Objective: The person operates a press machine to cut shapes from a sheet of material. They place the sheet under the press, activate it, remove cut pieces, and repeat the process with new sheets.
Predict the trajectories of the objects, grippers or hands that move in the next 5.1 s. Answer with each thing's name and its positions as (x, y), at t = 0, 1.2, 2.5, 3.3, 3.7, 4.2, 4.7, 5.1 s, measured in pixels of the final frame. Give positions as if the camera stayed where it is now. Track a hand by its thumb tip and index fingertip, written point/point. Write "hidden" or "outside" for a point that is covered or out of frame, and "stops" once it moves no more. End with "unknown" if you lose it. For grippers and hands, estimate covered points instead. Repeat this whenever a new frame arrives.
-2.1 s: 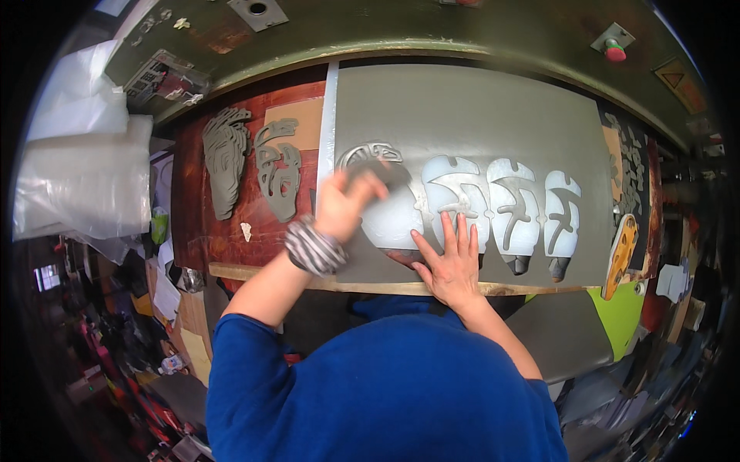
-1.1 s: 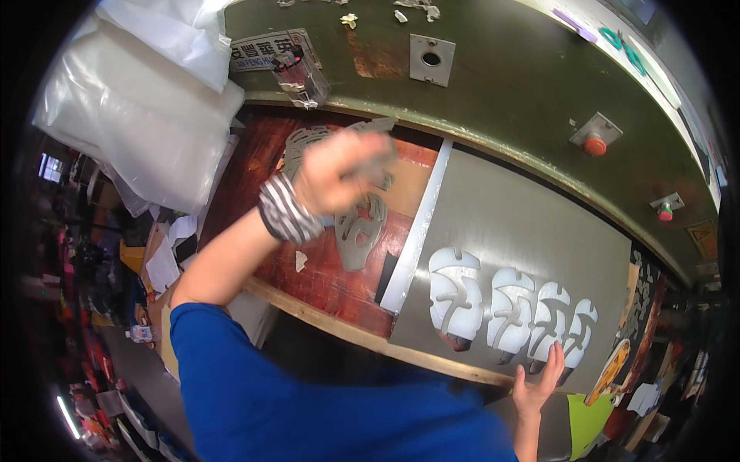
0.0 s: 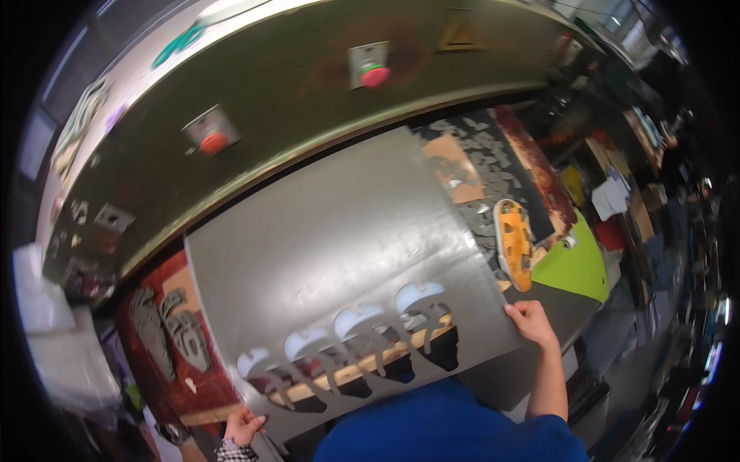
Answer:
large gray material sheet: (347, 271) (333, 264) (261, 238) (277, 230) (232, 256) (195, 301) stops
yellow cutting die: (513, 243) (529, 251) (197, 236) (197, 236) (197, 236) (218, 290) (238, 275) (292, 230)
red wooden sliding press table: (197, 387) (197, 387) (164, 326) (155, 296) (168, 336) (183, 375) stops
left hand: (256, 411)/(253, 404) (223, 335)/(210, 331) (205, 313)/(202, 308) (207, 291)/(212, 297) (211, 319)/(205, 315) (228, 317)/(229, 313) (214, 294)/(225, 303) (229, 306)/(231, 320)
right hand: (506, 306)/(517, 314) (546, 258)/(519, 244) (397, 107)/(440, 93) (450, 168)/(458, 168) (321, 222)/(325, 191) (272, 317)/(272, 257) (278, 300)/(283, 250) (318, 278)/(330, 234)

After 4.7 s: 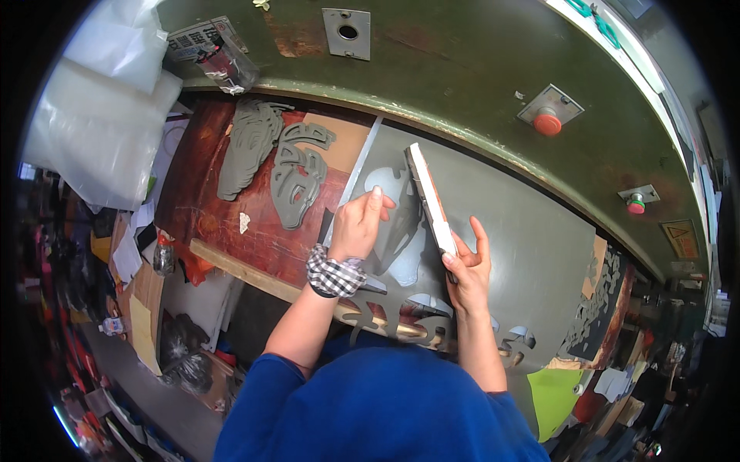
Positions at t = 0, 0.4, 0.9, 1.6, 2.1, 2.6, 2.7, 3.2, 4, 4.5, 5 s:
large gray material sheet: (480, 231) (480, 231) (519, 195) (508, 163) (521, 197) (521, 235) (521, 235) (521, 235) (521, 235) (474, 228) (469, 197)
yellow cutting die: (431, 206) (506, 221) (464, 193) (466, 181) (467, 173) (451, 200) (456, 212) (494, 240) (532, 273) (504, 215) (510, 199)
red wooden sliding press table: (254, 234) (254, 234) (254, 234) (301, 122) (341, 125) (287, 210) (287, 210) (287, 210) (287, 210) (282, 189) (310, 116)
left hand: (385, 194)/(380, 208) (370, 210)/(356, 221) (332, 220)/(326, 214) (352, 143)/(347, 158) (344, 166)/(339, 175) (315, 220)/(311, 212) (376, 216)/(374, 206) (428, 231)/(413, 238) (478, 373)/(489, 369) (318, 227)/(315, 225) (343, 146)/(340, 150)
right hand: (444, 256)/(470, 218) (489, 271)/(521, 249) (450, 232)/(499, 198) (600, 207)/(633, 231) (559, 261)/(578, 255) (438, 239)/(480, 212) (447, 255)/(488, 234) (514, 285)/(517, 259) (514, 322)/(551, 311) (487, 245)/(538, 223) (609, 186)/(641, 216)

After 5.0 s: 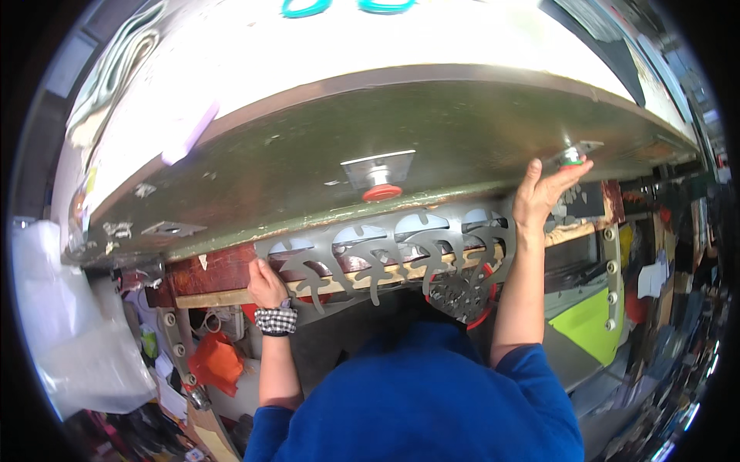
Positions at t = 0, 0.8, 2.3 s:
large gray material sheet: (387, 243) (408, 234) (414, 185)
yellow cutting die: (426, 225) (423, 196) (585, 224)
red wooden sliding press table: (214, 274) (240, 309) (223, 269)
left hand: (260, 260)/(263, 260) (243, 251)/(239, 248) (382, 169)/(370, 185)
right hand: (527, 155)/(586, 160) (421, 268)/(448, 239) (599, 255)/(578, 239)

